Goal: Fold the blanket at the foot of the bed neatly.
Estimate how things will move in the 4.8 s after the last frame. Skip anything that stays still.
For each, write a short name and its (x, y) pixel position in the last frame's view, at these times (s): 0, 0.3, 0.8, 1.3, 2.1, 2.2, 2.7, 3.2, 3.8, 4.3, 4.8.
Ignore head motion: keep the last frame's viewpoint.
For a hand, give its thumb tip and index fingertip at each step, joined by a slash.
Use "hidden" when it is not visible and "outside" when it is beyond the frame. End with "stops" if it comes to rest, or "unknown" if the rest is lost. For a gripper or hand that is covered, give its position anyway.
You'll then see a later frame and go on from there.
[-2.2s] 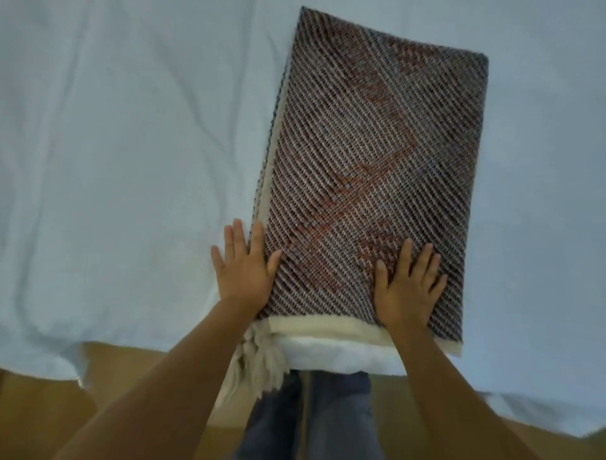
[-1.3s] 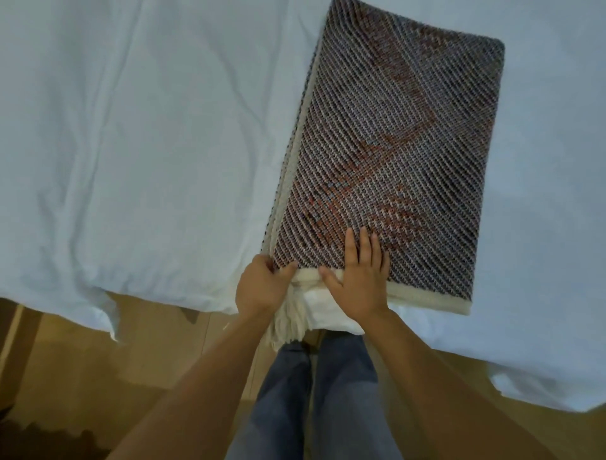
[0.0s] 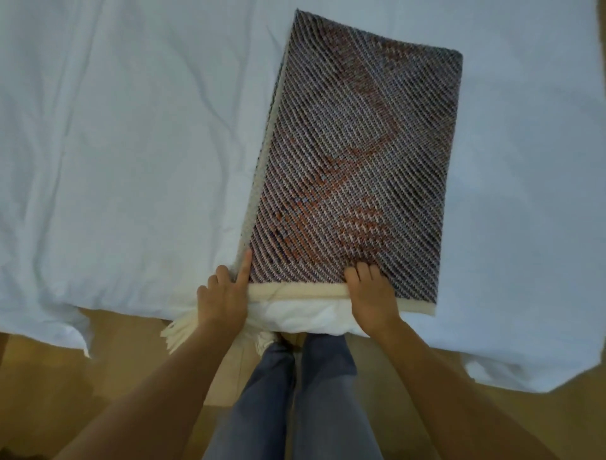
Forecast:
dark diagonally striped knit blanket: (354, 169) (359, 164) (364, 163) (360, 149) (358, 157) (359, 166) (350, 221) (349, 233) (343, 229) stops
left hand: (240, 287)/(246, 243) (312, 278)/(290, 213) (362, 125)/(351, 97) (360, 62)/(345, 22) (334, 45)/(324, 30) (333, 60)/(321, 43) (275, 253)/(281, 235) (321, 249)/(308, 229) (312, 203)/(298, 173) (321, 199)/(306, 167) (290, 271)/(276, 236)
right hand: (365, 304)/(355, 286) (340, 280)/(354, 263) (386, 138)/(389, 111) (398, 69)/(410, 44) (444, 68)/(455, 61) (460, 85)/(464, 74) (413, 285)/(420, 268) (378, 272)/(388, 259) (386, 217)/(405, 193) (382, 208)/(405, 183) (363, 297)/(374, 264)

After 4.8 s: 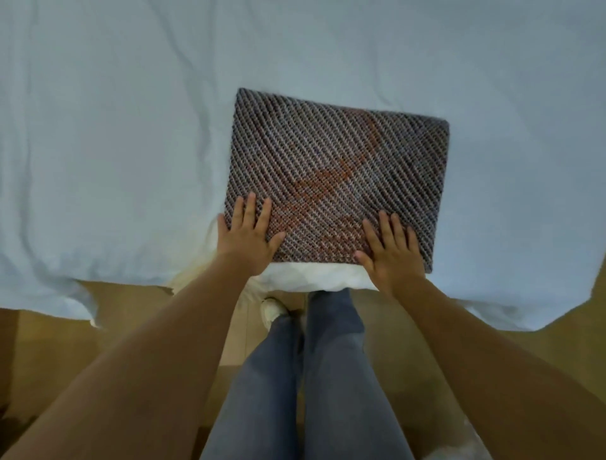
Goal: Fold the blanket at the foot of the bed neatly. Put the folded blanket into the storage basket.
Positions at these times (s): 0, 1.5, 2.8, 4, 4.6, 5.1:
dark diagonally striped knit blanket: (334, 182) (338, 198) outside outside outside outside
left hand: (282, 229)/(266, 196) (324, 154)/(314, 125) outside outside outside outside
right hand: (357, 250)/(368, 217) (379, 147)/(382, 136) outside outside outside outside

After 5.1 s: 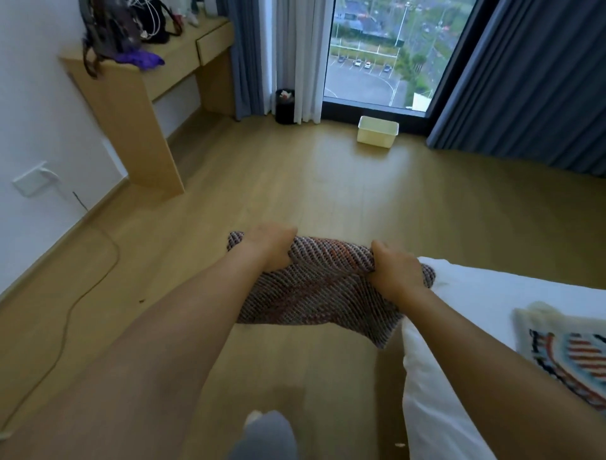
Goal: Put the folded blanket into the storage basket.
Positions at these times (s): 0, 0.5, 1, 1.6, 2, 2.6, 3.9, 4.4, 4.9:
dark diagonally striped knit blanket: (322, 283) (354, 148) (399, 93) (408, 58) (417, 50) (404, 55) (381, 119) (377, 126) (376, 128)
left hand: (295, 257)/(286, 239) (337, 146)/(332, 134) (381, 97)/(376, 89) (394, 63)/(391, 57) (406, 56)/(401, 51) (390, 65)/(391, 63) (370, 120)/(369, 121) (368, 126)/(368, 124) (370, 139)/(368, 130)
right hand: (371, 263)/(378, 256) (387, 157)/(394, 151) (416, 104)/(424, 98) (423, 69)/(428, 63) (428, 60)/(431, 57) (413, 68)/(414, 67) (387, 123)/(387, 123) (381, 131)/(382, 127) (379, 141)/(381, 132)

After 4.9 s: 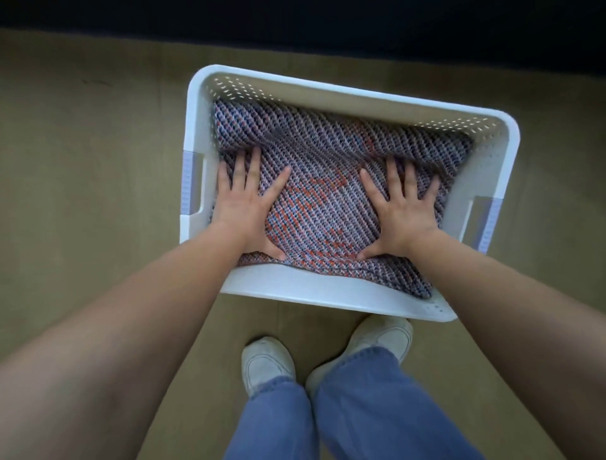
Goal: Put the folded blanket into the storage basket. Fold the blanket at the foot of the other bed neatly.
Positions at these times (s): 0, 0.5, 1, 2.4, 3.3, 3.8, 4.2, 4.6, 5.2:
left hand: (293, 254)/(284, 157) (301, 241)/(307, 144) (298, 229)/(299, 129) unknown
right hand: (351, 257)/(369, 162) (356, 241)/(355, 163) (360, 245)/(365, 152) unknown

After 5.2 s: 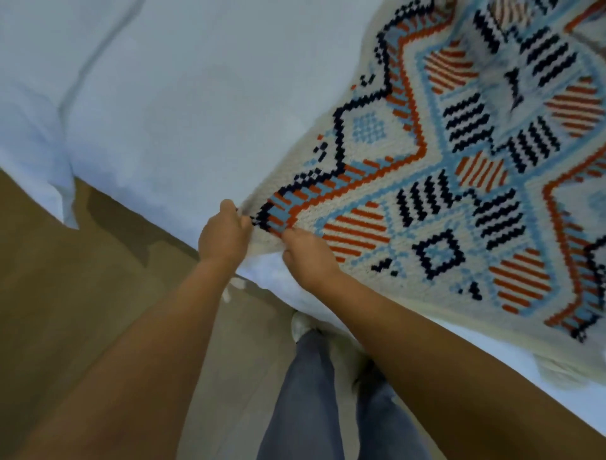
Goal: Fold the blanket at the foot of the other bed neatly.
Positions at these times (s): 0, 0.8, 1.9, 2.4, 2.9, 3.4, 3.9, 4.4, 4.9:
cream geometric patterned blanket with tassels: (488, 133) (475, 132) (449, 154) (451, 127) stops
left hand: (239, 213)/(232, 219) (413, 295)/(415, 268) (496, 413)/(503, 379) outside outside outside outside outside outside
right hand: (292, 243)/(287, 241) (494, 326)/(510, 306) (574, 459)/(578, 407) outside outside outside outside outside outside

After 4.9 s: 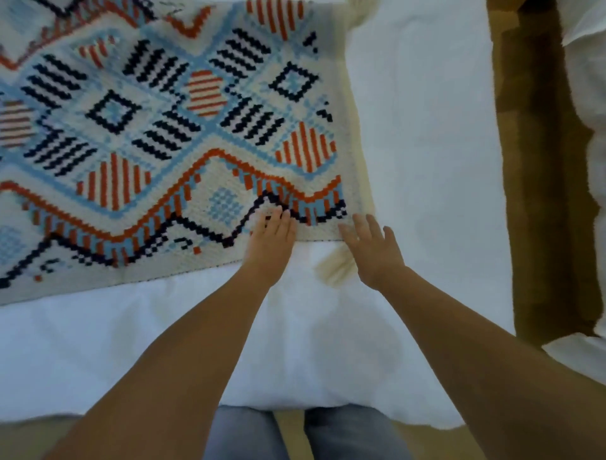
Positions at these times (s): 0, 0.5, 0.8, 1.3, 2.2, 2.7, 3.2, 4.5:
cream geometric patterned blanket with tassels: (142, 123) (182, 161) (166, 150) (194, 182) (197, 187) (186, 170) (190, 180) (229, 173)
left hand: (285, 243)/(292, 210) (298, 234)/(300, 205) (319, 260)/(314, 253) (343, 359)/(339, 345) (383, 331)/(377, 314) (357, 214)/(356, 201) (362, 112)/(331, 83) (390, 179)/(382, 148)
right hand: (364, 260)/(344, 217) (347, 229)/(338, 215) (362, 249)/(356, 237) (399, 343)/(390, 330) (419, 353)/(412, 351) (383, 211)/(379, 207) (357, 79)/(372, 80) (390, 159)/(394, 164)

